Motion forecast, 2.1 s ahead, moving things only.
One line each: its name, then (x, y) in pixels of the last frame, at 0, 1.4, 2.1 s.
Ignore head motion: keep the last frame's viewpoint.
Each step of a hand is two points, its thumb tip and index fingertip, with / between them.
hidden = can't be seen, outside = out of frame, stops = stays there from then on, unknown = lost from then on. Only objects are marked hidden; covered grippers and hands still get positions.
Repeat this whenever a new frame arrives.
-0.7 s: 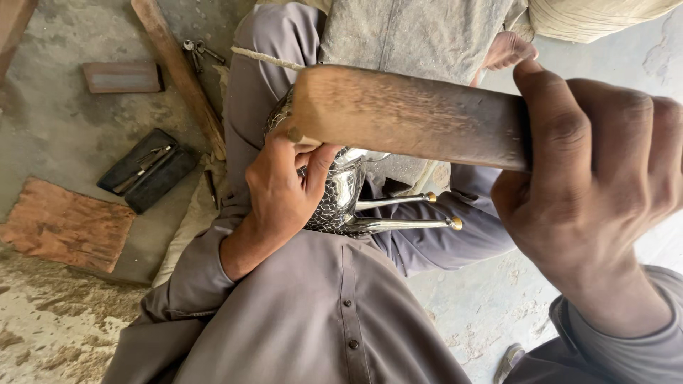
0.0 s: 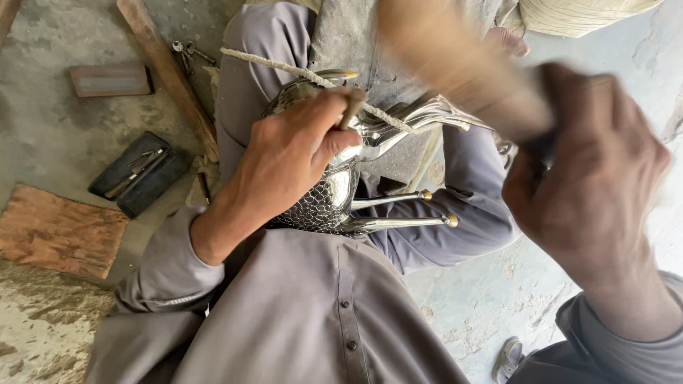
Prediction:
flat wooden mallet stick: (475, 73) (417, 126) (414, 109)
left hand: (361, 137)/(348, 112) (327, 139)/(301, 124) (350, 142)/(330, 127)
right hand: (542, 138)/(554, 82) (571, 104)/(535, 61) (559, 107)/(519, 42)

